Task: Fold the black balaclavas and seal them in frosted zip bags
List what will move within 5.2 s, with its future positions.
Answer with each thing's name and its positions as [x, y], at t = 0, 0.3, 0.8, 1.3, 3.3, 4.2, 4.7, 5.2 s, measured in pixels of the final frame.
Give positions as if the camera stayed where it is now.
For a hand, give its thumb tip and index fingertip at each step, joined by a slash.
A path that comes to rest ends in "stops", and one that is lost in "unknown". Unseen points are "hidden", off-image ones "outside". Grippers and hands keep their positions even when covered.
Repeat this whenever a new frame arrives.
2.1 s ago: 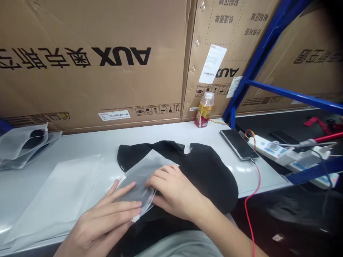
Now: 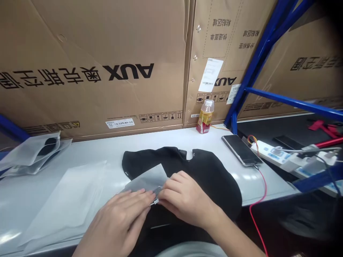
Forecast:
frosted zip bag with black balaclava: [143, 186] [142, 186] [143, 186] [143, 186] hidden [139, 142] stops
black balaclava: [186, 187] [186, 187] [186, 187] [186, 187] [186, 187] [180, 188] [172, 189] [174, 195]
left hand: [148, 213]/[158, 199] [150, 213]/[158, 205] stops
right hand: [158, 198]/[163, 200] [157, 206]/[161, 204] [161, 206]/[166, 211] [155, 207]/[160, 209] [199, 173]/[198, 174] [200, 170]/[200, 174] [182, 150]/[176, 151] [190, 177]/[185, 176]

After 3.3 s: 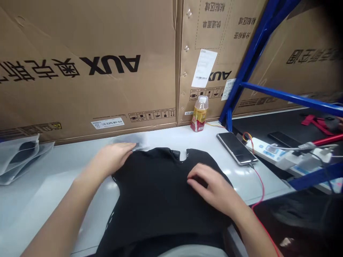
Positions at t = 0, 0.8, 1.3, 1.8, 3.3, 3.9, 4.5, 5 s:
black balaclava: [169, 196] [167, 202] [161, 198] [163, 207] [159, 198] [164, 203] [162, 196] [159, 199]
right hand: [192, 177]/[192, 178] [193, 174]/[193, 178] [174, 152]/[168, 153] [183, 181]/[177, 180] [202, 180]/[199, 177] [209, 184]/[215, 186] [173, 202]/[170, 172] [173, 192]/[166, 173]

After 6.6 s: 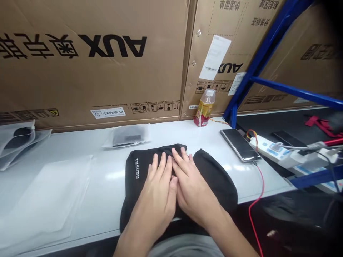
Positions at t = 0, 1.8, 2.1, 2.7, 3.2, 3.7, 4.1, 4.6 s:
black balaclava: [173, 182] [167, 183] [176, 181] [176, 188] [171, 180] [166, 191] [167, 183] [161, 184]
frosted zip bag: [51, 196] [116, 202] [143, 207] [147, 204] [144, 193] [145, 176] [142, 189] [139, 187]
left hand: [171, 181]/[170, 159] [115, 213]/[112, 218] [128, 201]/[124, 201] [137, 201]/[125, 222] [134, 189]/[126, 211] [140, 184]/[141, 204] [153, 201]/[145, 217] [146, 190]/[142, 204]
right hand: [178, 176]/[169, 158] [157, 202]/[143, 196] [160, 201]/[154, 206] [188, 166]/[183, 161] [170, 182]/[181, 165] [173, 185]/[180, 160] [172, 178]/[173, 154] [174, 194]/[159, 182]

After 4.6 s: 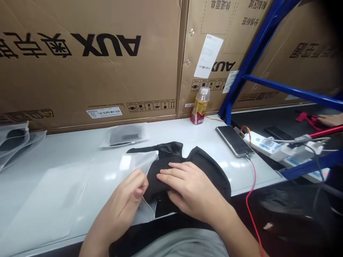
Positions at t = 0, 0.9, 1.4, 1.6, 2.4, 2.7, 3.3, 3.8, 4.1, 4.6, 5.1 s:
black balaclava: [158, 180] [143, 184] [136, 180] [140, 184] [147, 177] [147, 175] [149, 172] [147, 185] [145, 187] [149, 183] [151, 185]
frosted zip bag: [135, 178] [135, 185] [131, 180] [129, 180] [140, 178] [140, 175] [143, 172] [146, 185] [144, 188] [148, 182] [150, 186]
left hand: [143, 185]/[140, 199] [137, 180]/[144, 161] [148, 195]/[142, 173] [149, 201]/[149, 179] [149, 205]/[158, 177] [144, 202]/[160, 179] [147, 193]/[165, 185] [172, 162]/[174, 164] [174, 166]/[172, 165] [175, 154]/[171, 161] [174, 149]/[171, 156]
right hand: [170, 188]/[156, 178] [140, 197]/[135, 193] [169, 187]/[150, 161] [159, 185]/[147, 174] [177, 171]/[164, 170] [175, 177]/[161, 172] [176, 174]/[172, 175] [185, 168]/[187, 176] [173, 175]/[178, 175] [165, 166]/[173, 146] [176, 148]/[179, 159]

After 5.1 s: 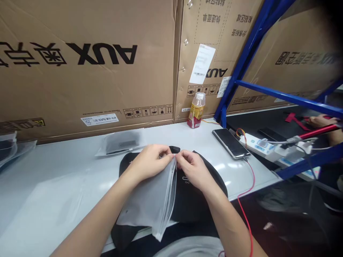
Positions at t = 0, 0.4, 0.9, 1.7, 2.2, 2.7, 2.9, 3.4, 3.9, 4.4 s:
black balaclava: [153, 194] [154, 188] [157, 190] [154, 194] [162, 181] [162, 189] [159, 183] [162, 183] [168, 179] [118, 122]
frosted zip bag: [152, 196] [153, 190] [157, 192] [153, 195] [162, 183] [162, 189] [160, 183] [162, 183] [167, 179] [117, 120]
left hand: [175, 155]/[171, 163] [171, 149]/[168, 156] [174, 150]/[173, 157] [170, 150]/[167, 157] [183, 149]/[183, 145] [164, 186]/[166, 165] [176, 194]/[168, 168] [173, 195]/[167, 170] [167, 203]/[176, 181] [114, 128]/[120, 123]
right hand: [176, 155]/[180, 165] [173, 166]/[172, 165] [174, 165]/[175, 168] [168, 178]/[181, 190] [155, 219]/[162, 236] [169, 176]/[159, 159] [170, 180]/[164, 163] [171, 178]/[165, 164] [197, 163]/[191, 157] [193, 171]/[187, 162]

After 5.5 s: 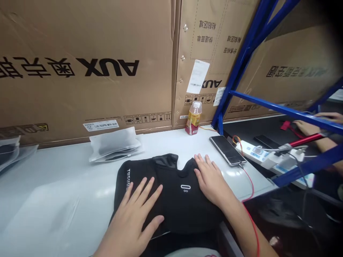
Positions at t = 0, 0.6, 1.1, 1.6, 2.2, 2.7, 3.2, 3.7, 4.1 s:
black balaclava with white logo: [167, 196] [167, 198] [162, 198] [160, 199] [160, 198] [160, 202] [164, 203] [162, 194] [166, 197]
left hand: [158, 216]/[164, 187] [157, 215]/[162, 187] [138, 178]/[145, 170] [133, 167]/[136, 162] [132, 164]/[136, 167] [125, 204]/[138, 191] [112, 242]/[132, 222] [136, 191]/[137, 175] [162, 197]/[166, 180]
right hand: [197, 170]/[194, 157] [193, 187]/[183, 178] [177, 161]/[172, 153] [188, 191]/[187, 195] [172, 159]/[169, 153] [187, 188]/[178, 182] [209, 210]/[197, 204] [191, 182]/[186, 173] [183, 190]/[173, 174]

